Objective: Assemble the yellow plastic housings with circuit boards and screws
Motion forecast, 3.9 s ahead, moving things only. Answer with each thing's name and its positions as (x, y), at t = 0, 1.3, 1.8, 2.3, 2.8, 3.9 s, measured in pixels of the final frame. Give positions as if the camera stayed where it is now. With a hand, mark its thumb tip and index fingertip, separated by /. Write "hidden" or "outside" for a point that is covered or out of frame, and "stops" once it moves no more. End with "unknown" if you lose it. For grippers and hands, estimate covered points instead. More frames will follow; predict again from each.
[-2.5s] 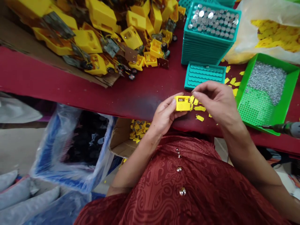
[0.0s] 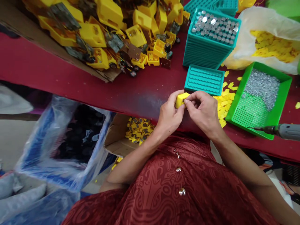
yellow plastic housing: (182, 100) (190, 110) (193, 114) (182, 107) (180, 106) (191, 106)
small yellow battery cover: (198, 118) (198, 118) (198, 118) (198, 118) hidden (194, 105)
left hand: (187, 105)/(184, 92) (197, 111)/(192, 102) (198, 116)/(197, 108) (191, 107)/(184, 99) (186, 106)/(181, 98) (196, 109)/(193, 98)
right hand: (186, 101)/(186, 103) (205, 107)/(208, 110) (203, 110)/(201, 113) (200, 117)/(196, 122) (205, 117)/(199, 119) (195, 105)/(197, 104)

